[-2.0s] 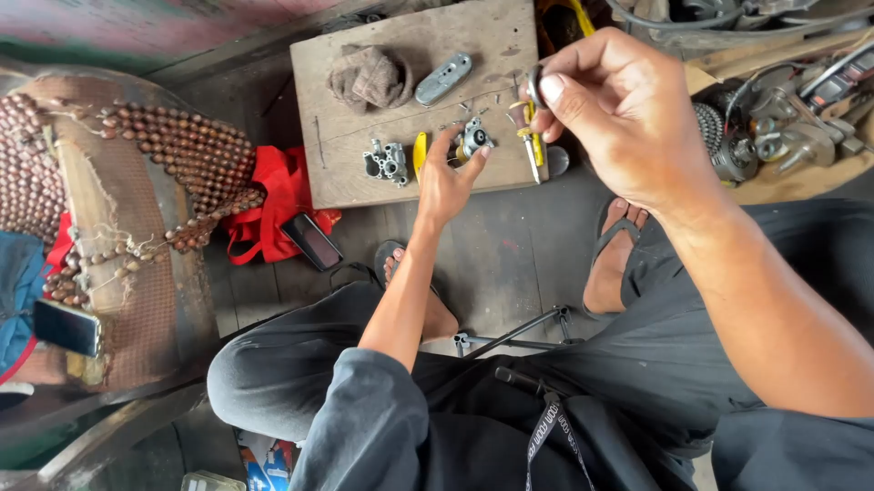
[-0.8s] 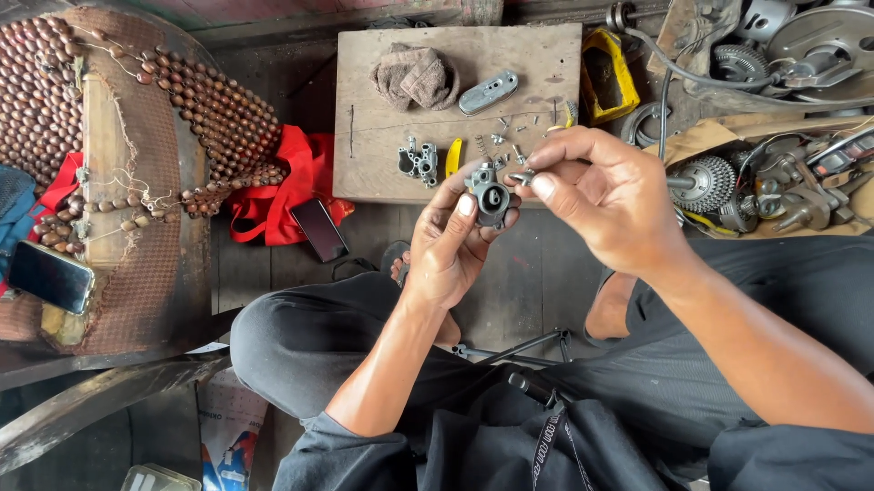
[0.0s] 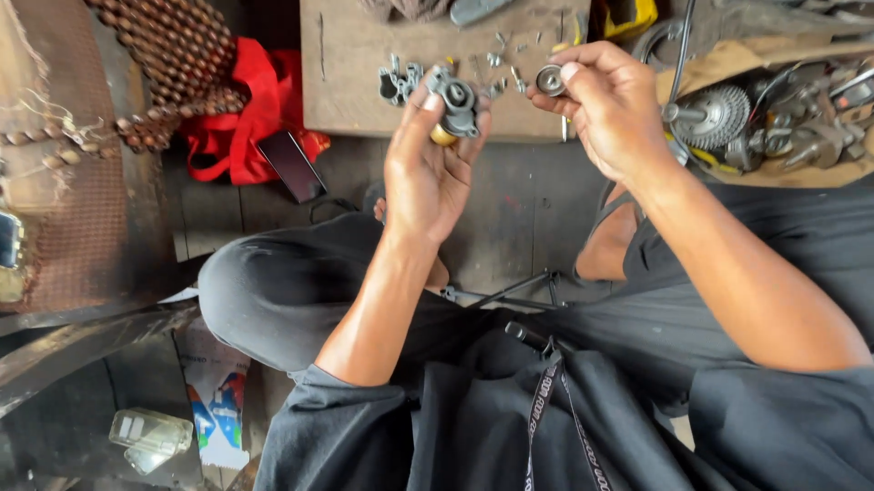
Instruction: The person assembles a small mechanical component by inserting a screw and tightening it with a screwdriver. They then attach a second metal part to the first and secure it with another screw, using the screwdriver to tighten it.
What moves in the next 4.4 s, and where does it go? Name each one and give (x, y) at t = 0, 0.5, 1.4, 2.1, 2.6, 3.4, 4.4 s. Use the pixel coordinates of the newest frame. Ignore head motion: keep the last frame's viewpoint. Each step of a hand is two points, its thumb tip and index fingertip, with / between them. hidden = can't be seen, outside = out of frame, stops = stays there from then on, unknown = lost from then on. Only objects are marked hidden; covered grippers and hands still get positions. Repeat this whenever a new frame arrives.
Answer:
gray metal carburetor body with yellowish end: (452, 106) (440, 120) (456, 114) (507, 138) (500, 129) (500, 124) (501, 119)
small round metal cap: (552, 80) (562, 187) hidden hidden hidden (567, 122) (569, 113)
small dark sealing ring: hidden (540, 212) hidden (552, 134) (549, 128) hidden hidden
left hand: (435, 105)/(444, 71) (418, 118)/(436, 88) (437, 113)/(450, 82) (552, 155)/(518, 116) (539, 136)/(508, 113) (537, 128)/(508, 109) (545, 122)/(508, 97)
right hand: (567, 69)/(553, 65) (546, 194)/(549, 195) (541, 212)/(549, 209) (546, 145)/(553, 129) (575, 138)/(569, 122) (596, 110)/(574, 82) (588, 113)/(579, 85)

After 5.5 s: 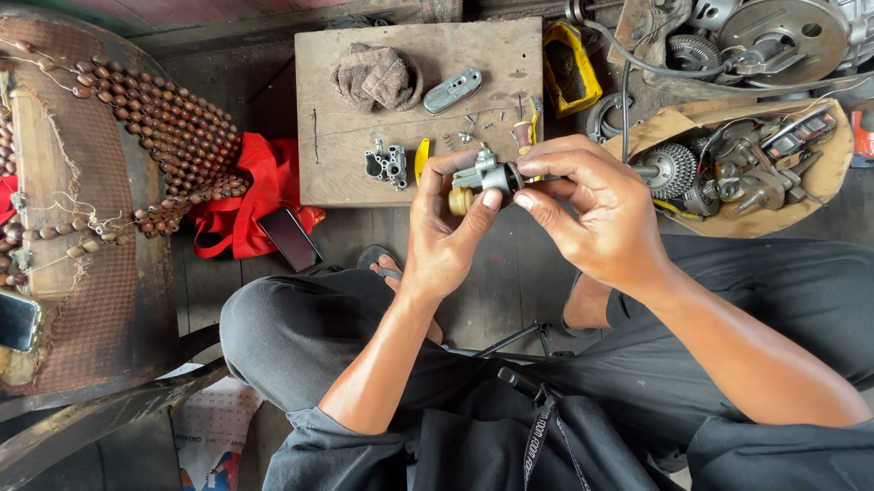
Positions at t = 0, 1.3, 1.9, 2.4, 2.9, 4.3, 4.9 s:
gray metal carburetor body with yellowish end: (481, 181) (486, 186) (486, 191) (484, 193) (486, 196) (492, 201) (493, 200)
small round metal cap: (513, 177) (518, 182) (519, 187) (518, 191) (520, 196) stops
left hand: (488, 197)/(474, 159) (516, 211)/(480, 151) (516, 213)/(478, 148) (514, 214)/(477, 149) (517, 218)/(480, 153) (522, 223)/(488, 154) (522, 224)/(491, 157)
right hand: (525, 192)/(525, 168) (532, 183)/(517, 171) (537, 185)/(531, 171) (537, 187)/(525, 183) (532, 179)/(526, 207) (547, 185)/(541, 212) (549, 173)/(538, 196)

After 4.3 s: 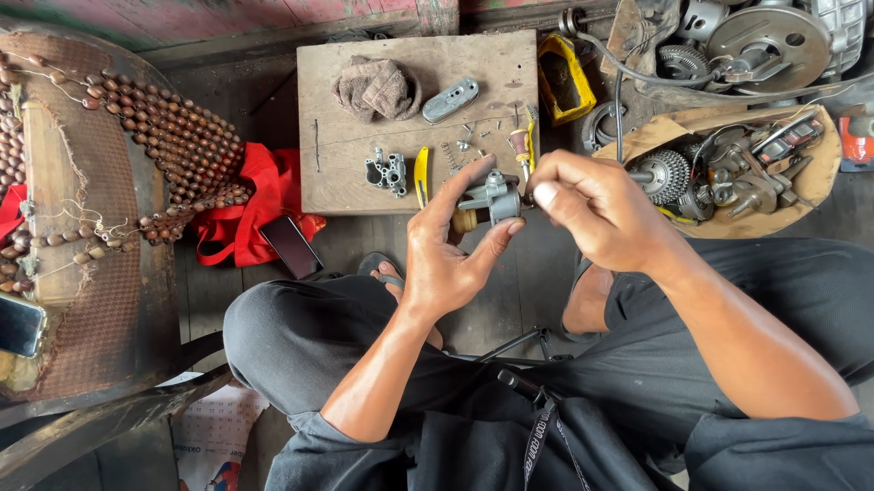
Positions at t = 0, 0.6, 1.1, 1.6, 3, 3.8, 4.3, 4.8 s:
gray metal carburetor body with yellowish end: (490, 202) (491, 200) (441, 165) (427, 165) (494, 174) (497, 170) (520, 169) (528, 163)
small round metal cap: (520, 200) (521, 200) (459, 162) (444, 160) (500, 174) (503, 169) (525, 169) (533, 163)
left hand: (519, 223)/(485, 156) (519, 224)/(488, 160) (453, 184)/(432, 133) (433, 176)/(417, 136) (481, 190)/(502, 143) (486, 184)/(503, 133) (507, 188)/(525, 135) (516, 179)/(541, 142)
right hand: (543, 186)/(537, 212) (545, 174)/(534, 197) (527, 125)/(531, 126) (515, 162)/(534, 156) (579, 127)/(632, 84) (577, 127)/(631, 99) (574, 144)/(633, 100) (563, 127)/(574, 107)

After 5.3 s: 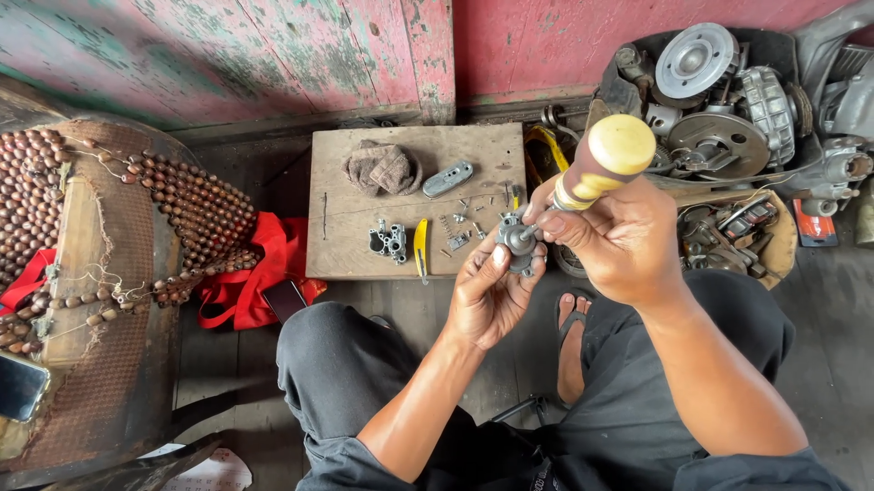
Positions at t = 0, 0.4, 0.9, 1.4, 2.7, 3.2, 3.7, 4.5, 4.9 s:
screwdriver with brown and yellow handle: (587, 177) (578, 173) (589, 159) (600, 164) (617, 175) (608, 178) (609, 170) (620, 182) (625, 174)
right hand: (546, 219)/(556, 207) (545, 217)/(548, 202) (564, 207)/(546, 191) (550, 211)/(555, 196) (559, 209)/(555, 204) (552, 210)/(545, 215) (552, 207)/(535, 205) (546, 212)/(539, 211) (550, 205)/(550, 206)

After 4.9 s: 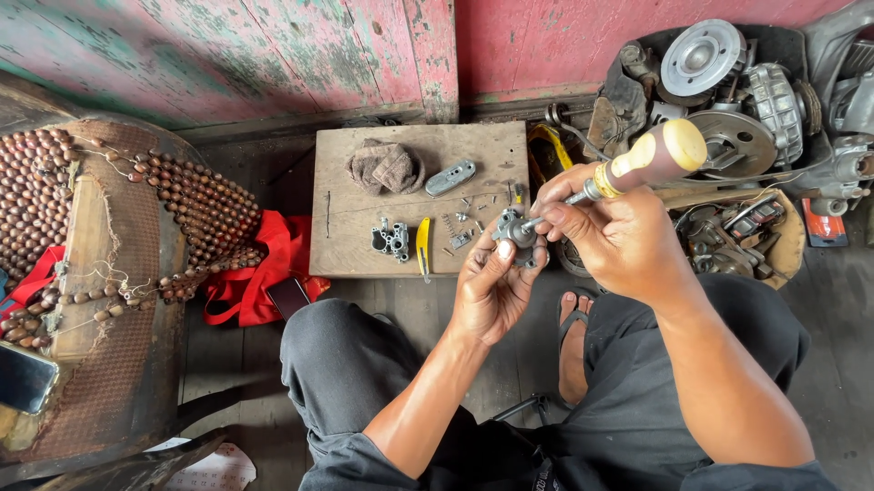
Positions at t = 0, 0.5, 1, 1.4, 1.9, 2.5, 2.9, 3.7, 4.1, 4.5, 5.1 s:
left hand: (509, 245)/(516, 210) (509, 244)/(515, 212) (515, 248)/(520, 214) (514, 244)/(519, 209) (511, 245)/(515, 209) (512, 248)/(507, 212) (510, 247)/(499, 211) (483, 233)/(494, 204) (483, 233)/(490, 227) (496, 238)/(494, 223) (512, 241)/(506, 216)
right hand: (548, 204)/(548, 205) (538, 217)/(550, 205) (539, 219)/(545, 209) (547, 212)/(543, 213) (538, 220)/(539, 213) (533, 219)/(532, 219) (527, 215)/(529, 220) (530, 215)/(534, 218) (537, 208)/(543, 213) (533, 212)/(539, 216) (535, 218)/(539, 199)

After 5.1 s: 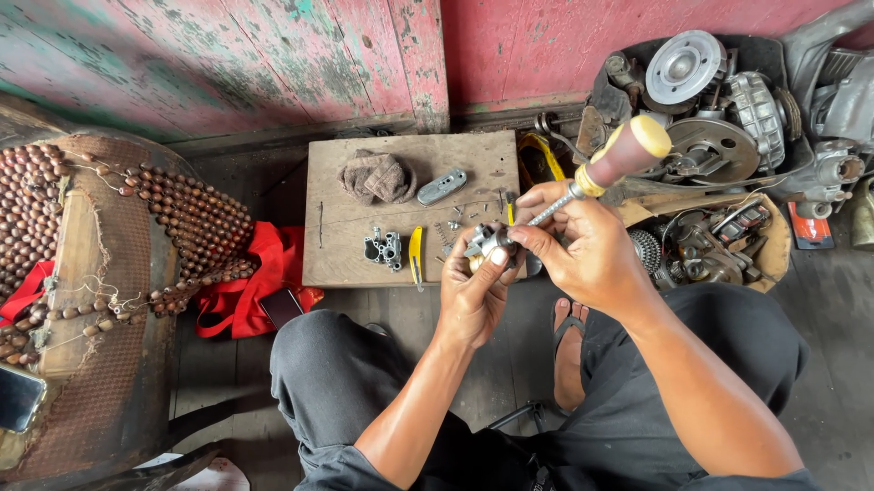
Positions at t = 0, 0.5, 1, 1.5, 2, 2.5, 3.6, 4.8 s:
gray metal carburetor body with yellowish end: (489, 244) (476, 248) (474, 249) (461, 242) (441, 236) (442, 236) (441, 236) (444, 243)
small round metal cap: (503, 239) hidden hidden hidden hidden (451, 237) (449, 243) (451, 252)
screwdriver with brown and yellow handle: (598, 172) (594, 195) (575, 180) (580, 203) (573, 234) (547, 267) (544, 275) (521, 282)
left hand: (500, 249)/(493, 224) (499, 250)/(484, 229) (499, 250)/(482, 234) (485, 242)/(471, 225) (466, 233)/(448, 214) (418, 207)/(439, 224) (410, 205)/(443, 220) (419, 212)/(443, 232)
right hand: (521, 225)/(524, 207) (513, 229)/(503, 230) (517, 226)/(514, 210) (554, 220)/(549, 196) (572, 244)/(581, 209) (544, 279)/(540, 253) (540, 283)/(534, 263) (530, 298)/(517, 279)

